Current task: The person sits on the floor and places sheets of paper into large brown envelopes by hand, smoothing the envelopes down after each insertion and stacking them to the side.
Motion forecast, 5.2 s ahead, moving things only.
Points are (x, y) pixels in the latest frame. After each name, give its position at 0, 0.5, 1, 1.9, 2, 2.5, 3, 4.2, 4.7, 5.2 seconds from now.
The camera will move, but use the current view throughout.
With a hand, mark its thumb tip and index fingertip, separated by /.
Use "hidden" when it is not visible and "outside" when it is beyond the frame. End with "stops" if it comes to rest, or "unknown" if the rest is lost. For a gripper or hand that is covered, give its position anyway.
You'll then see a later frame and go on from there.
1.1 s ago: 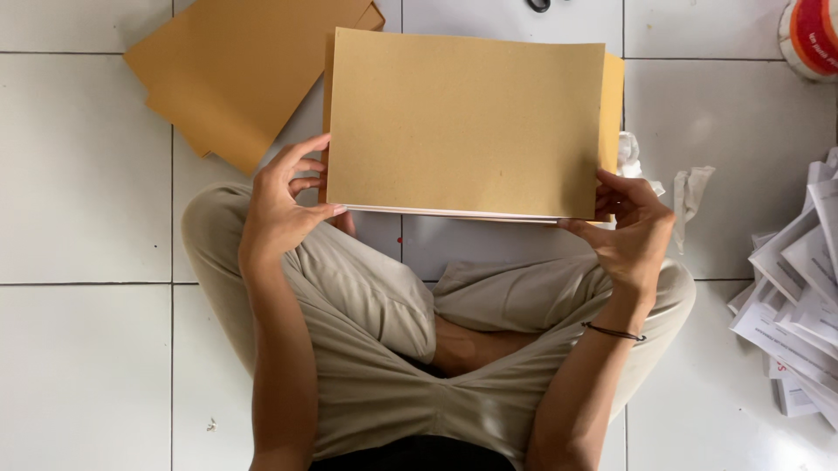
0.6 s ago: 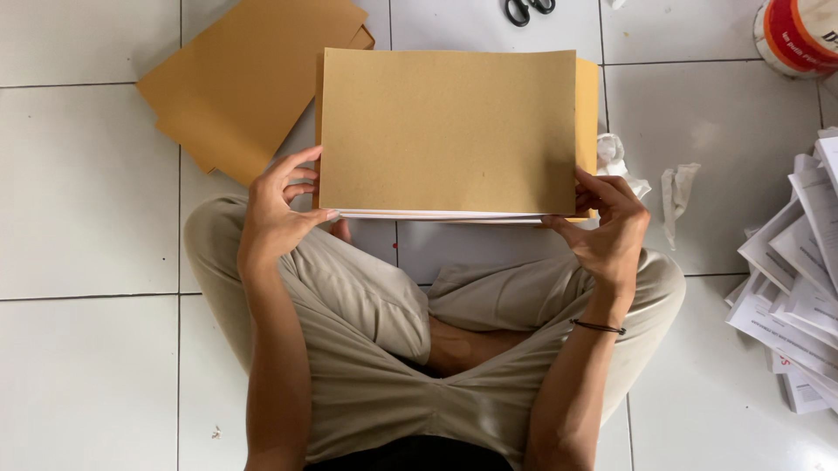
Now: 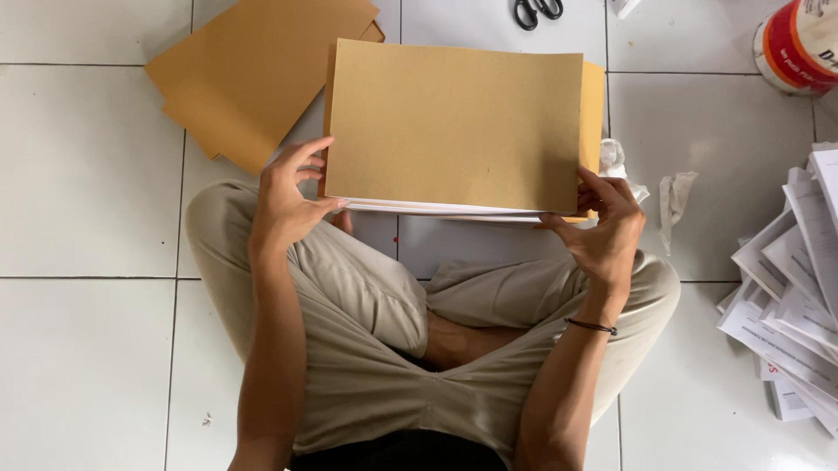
left hand: (343, 207)/(332, 138) (342, 209)/(327, 140) (361, 215)/(336, 118) (332, 102)/(332, 65) (274, 85)/(265, 47) (312, 125)/(296, 93) (296, 110)/(297, 105) (306, 116)/(321, 80) (311, 124)/(325, 86) (313, 122)/(322, 77)
right hand: (542, 218)/(586, 171) (541, 214)/(586, 169) (536, 217)/(587, 165) (478, 134)/(518, 89) (480, 132)/(518, 86) (477, 135)/(510, 92) (481, 139)/(513, 95) (479, 142)/(513, 101) (479, 143)/(511, 100) (472, 131)/(498, 93)

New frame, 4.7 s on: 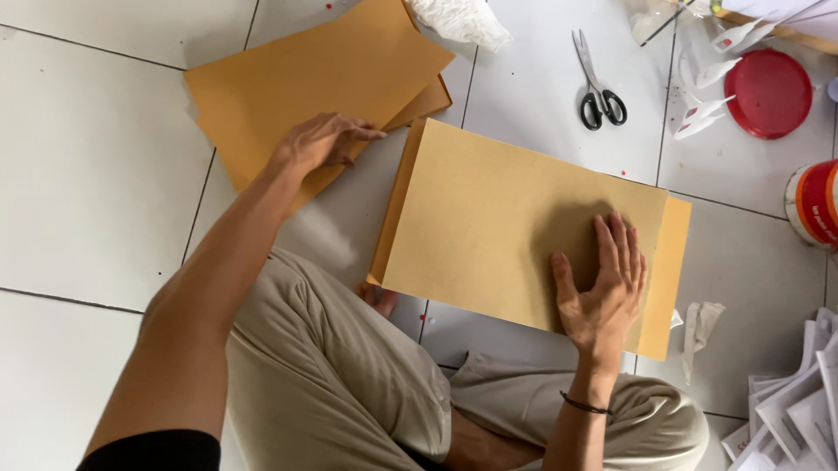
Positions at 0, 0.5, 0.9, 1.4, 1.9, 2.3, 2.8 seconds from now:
orange-brown envelope sheet: (323, 94) (321, 97) (319, 96) (330, 98) (476, 151) (566, 241) (563, 239)
left hand: (356, 169)/(377, 132) (357, 168)/(381, 127) (339, 161)/(379, 126) (343, 148)/(355, 138) (503, 227)/(514, 237) (556, 321)/(558, 313) (430, 202)/(420, 189)
right hand: (555, 256)/(597, 220) (555, 246)/(589, 214) (562, 248)/(593, 215) (562, 248)/(594, 214) (629, 337)/(662, 243) (664, 310)/(696, 283) (665, 284)/(659, 292)

